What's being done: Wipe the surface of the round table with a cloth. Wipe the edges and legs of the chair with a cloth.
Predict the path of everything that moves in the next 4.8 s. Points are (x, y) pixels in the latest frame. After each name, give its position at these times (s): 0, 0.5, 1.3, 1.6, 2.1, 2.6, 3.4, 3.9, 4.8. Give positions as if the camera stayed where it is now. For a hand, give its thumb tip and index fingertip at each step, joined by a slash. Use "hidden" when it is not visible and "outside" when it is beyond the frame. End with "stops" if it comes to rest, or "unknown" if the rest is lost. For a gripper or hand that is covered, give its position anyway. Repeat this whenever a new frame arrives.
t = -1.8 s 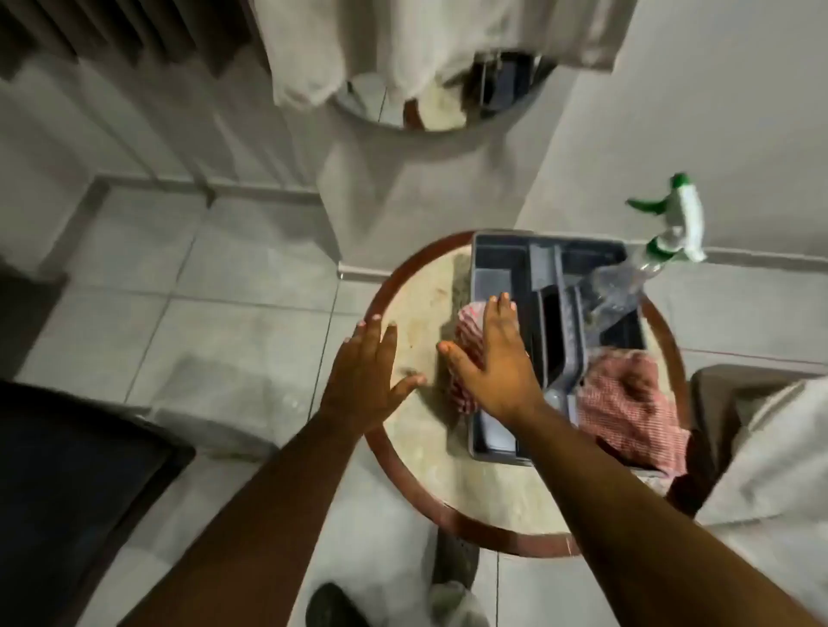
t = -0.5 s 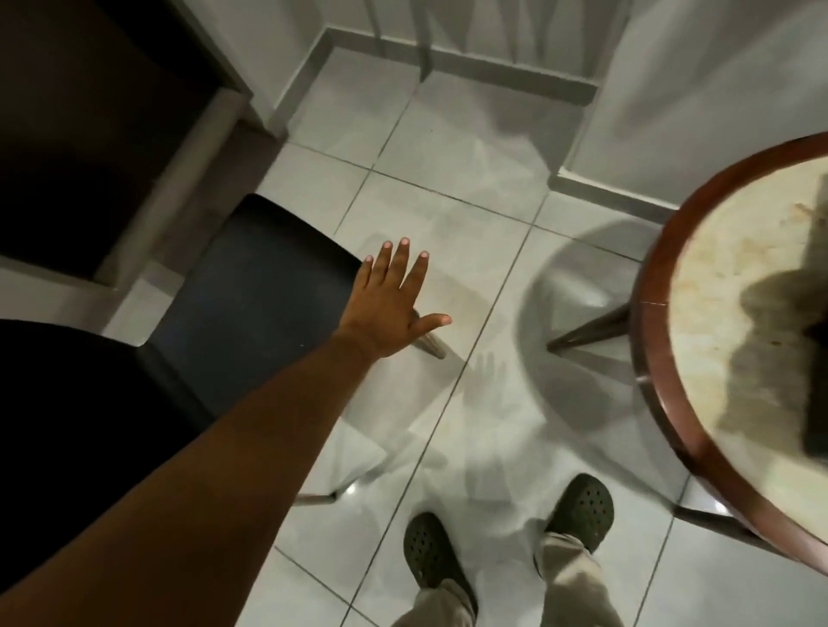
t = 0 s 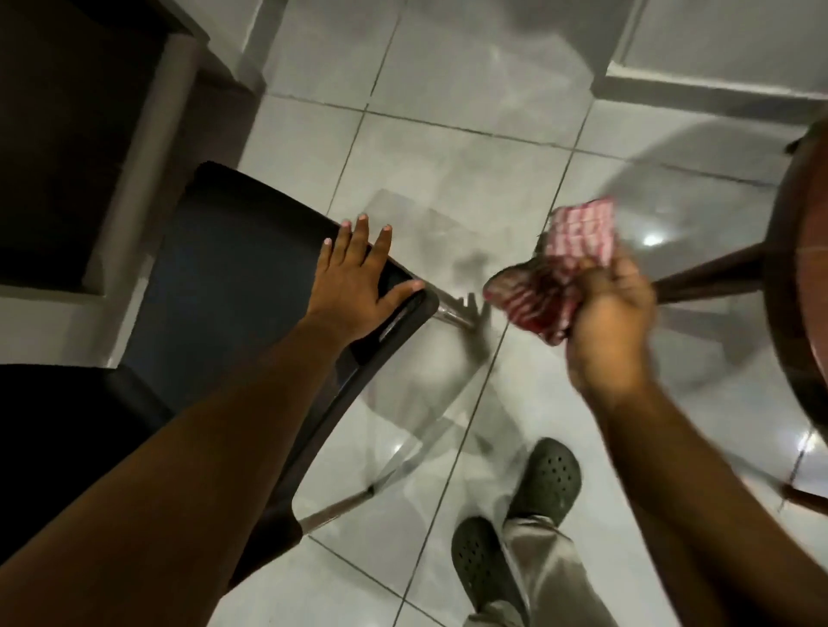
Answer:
red and white striped cloth: (559, 274) (439, 289) (456, 308) (440, 290) (457, 308) (443, 287) (457, 311) (430, 287) (452, 304)
left hand: (418, 279)/(386, 225) (412, 268)/(388, 224) (402, 268)/(375, 222) stops
right hand: (576, 260)/(569, 230) (446, 289)/(440, 285) (471, 300)/(466, 293) (435, 293)/(428, 283) (472, 299)/(473, 293) (438, 290)/(428, 278) (470, 297)/(465, 292) (445, 286)/(447, 293) (445, 293)/(438, 294)

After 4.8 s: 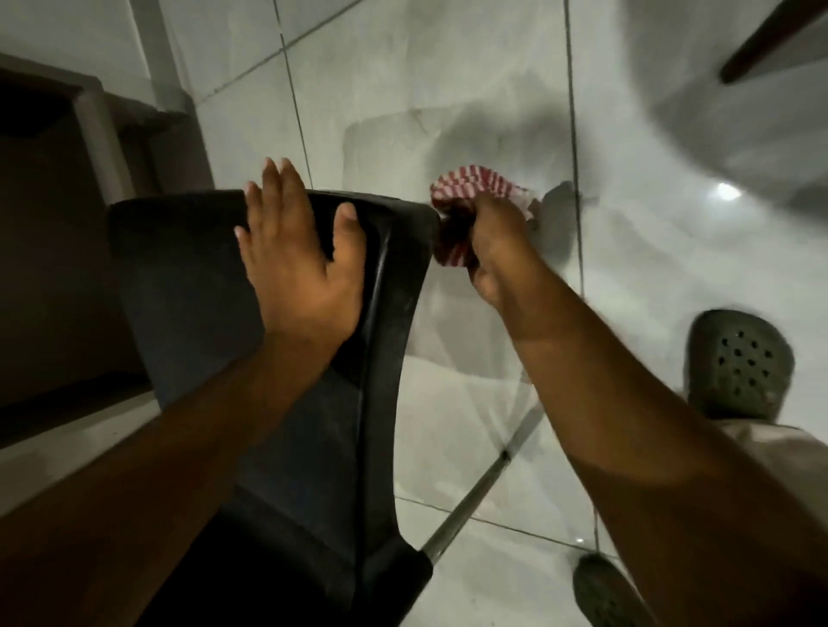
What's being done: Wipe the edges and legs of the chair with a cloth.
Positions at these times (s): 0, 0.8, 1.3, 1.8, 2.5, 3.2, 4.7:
red and white striped cloth: (468, 207) (466, 522) (472, 480) (450, 495) (475, 471) (459, 489) (475, 484)
left hand: (339, 204)/(280, 157) (372, 471)/(306, 410) unknown
right hand: (450, 197)/(439, 204) (470, 524)/(450, 523) (482, 476)/(464, 479) (460, 499)/(445, 490) (485, 459)/(472, 468) (469, 489)/(452, 480) (490, 472)/(478, 481)

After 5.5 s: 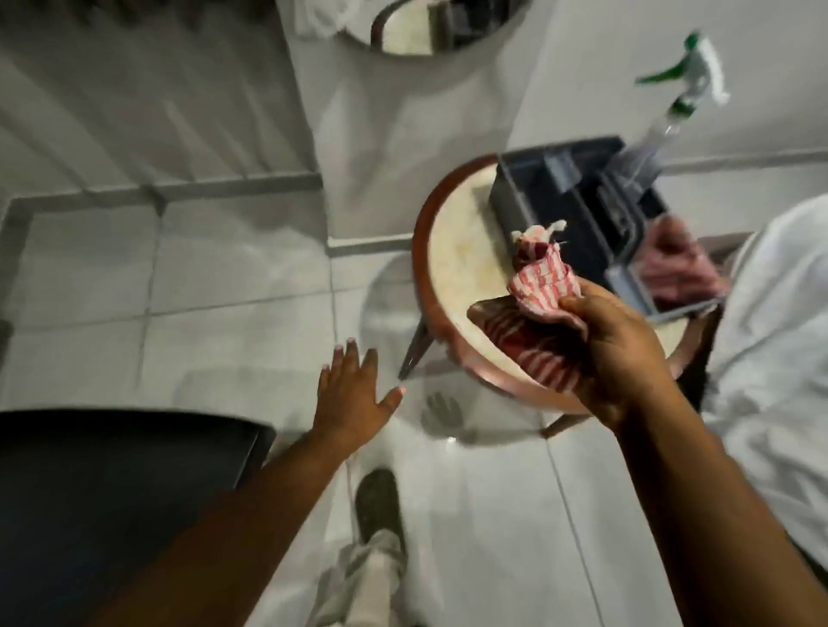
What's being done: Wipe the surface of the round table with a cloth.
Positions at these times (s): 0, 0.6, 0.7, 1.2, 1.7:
red and white striped cloth: (537, 308) (527, 236) (525, 234) (514, 224) (524, 230)
left hand: (403, 384)/(371, 343) (489, 300)/(471, 261) (488, 304)/(468, 266) (497, 307)/(465, 272) (505, 308)/(468, 276)
right hand: (565, 304)/(536, 276) (518, 290)/(508, 244) (525, 291)/(514, 238) (511, 251)/(522, 210) (524, 258)/(516, 214)

